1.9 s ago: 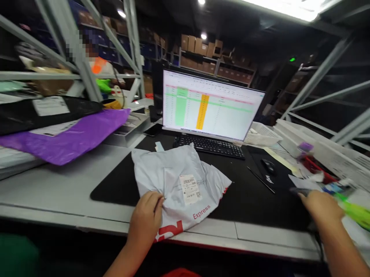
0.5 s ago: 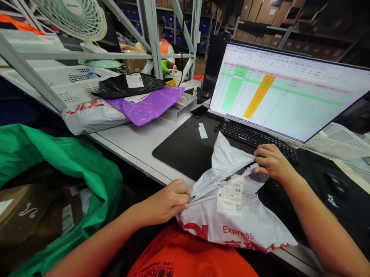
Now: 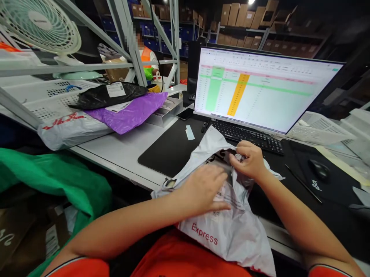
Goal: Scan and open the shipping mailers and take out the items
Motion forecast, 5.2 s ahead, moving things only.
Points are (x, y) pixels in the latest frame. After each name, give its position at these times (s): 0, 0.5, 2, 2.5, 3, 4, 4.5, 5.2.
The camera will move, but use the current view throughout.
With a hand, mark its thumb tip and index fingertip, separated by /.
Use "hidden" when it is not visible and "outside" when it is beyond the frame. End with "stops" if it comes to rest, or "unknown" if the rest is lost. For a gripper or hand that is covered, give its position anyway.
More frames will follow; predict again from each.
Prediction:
light gray Express mailer: (223, 206) (225, 184) (193, 172) (160, 175) stops
yellow and white pouch: hidden (221, 172) outside (238, 184) (233, 182) (225, 180) (221, 176) (217, 177)
gray handheld barcode scanner: hidden hidden hidden outside outside outside outside (302, 221)
black computer mouse: (319, 169) (319, 169) (319, 169) (319, 169) (320, 161) (313, 168) (317, 169) (317, 169)
left hand: (224, 202)/(219, 174) (177, 202)/(173, 204) (153, 167)/(149, 162) (197, 154)/(197, 136) unknown
right hand: (231, 154)/(240, 163) (262, 155)/(257, 155) outside/(357, 86) (235, 138)/(236, 142) (306, 155)/(315, 152) (309, 167)/(310, 162) outside (312, 252)/(297, 235)

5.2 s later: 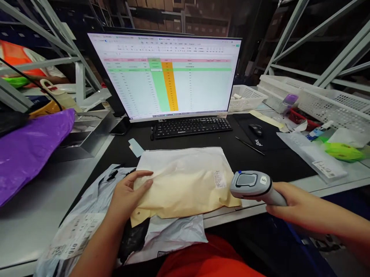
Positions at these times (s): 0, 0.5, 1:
yellow and white pouch: (182, 185) (190, 187) (192, 188)
gray handheld barcode scanner: (257, 187) (278, 146) hidden
left hand: (154, 179)/(150, 174) (150, 179)/(153, 174) (179, 219)/(172, 172)
right hand: (270, 208)/(258, 199) (276, 153)/(274, 150) (263, 137)/(268, 135)

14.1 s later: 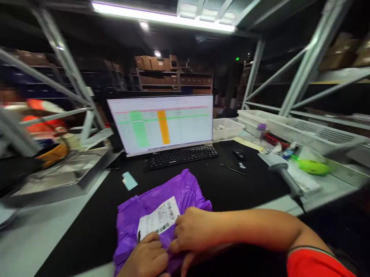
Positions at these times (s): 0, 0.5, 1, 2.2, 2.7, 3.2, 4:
purple plastic mailer: (159, 217) (173, 215) (179, 223) (173, 264) (167, 250) (217, 221) (217, 221)
yellow and white pouch: hidden hidden (202, 235) (207, 203) (264, 137) (190, 219) (181, 209)
right hand: outside/(179, 250) (212, 219)/(221, 208) (234, 187)/(241, 195) (227, 167)/(228, 172) (265, 127)/(270, 141) unknown

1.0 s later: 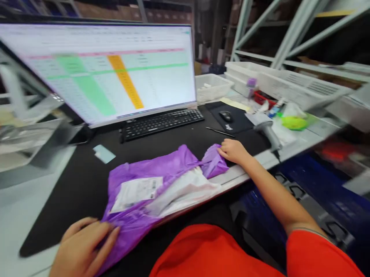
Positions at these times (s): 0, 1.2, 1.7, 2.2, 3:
purple plastic mailer: (153, 192) (131, 250) (126, 234) (186, 197) (186, 197)
yellow and white pouch: (185, 194) (187, 167) (254, 86) (170, 185) (161, 175)
left hand: (114, 234)/(113, 233) (102, 249)/(102, 256) (90, 232)/(108, 224) (110, 191)/(91, 171) (108, 186)/(121, 186)
right hand: (216, 148)/(222, 154) (208, 127)/(209, 134) (257, 71)/(259, 90) unknown

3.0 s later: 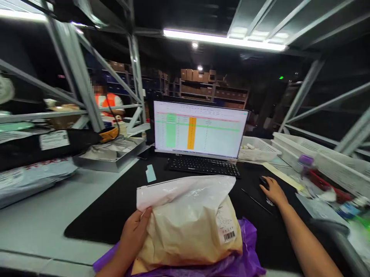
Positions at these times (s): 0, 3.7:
left hand: (151, 207)/(154, 211) (153, 208)/(159, 205)

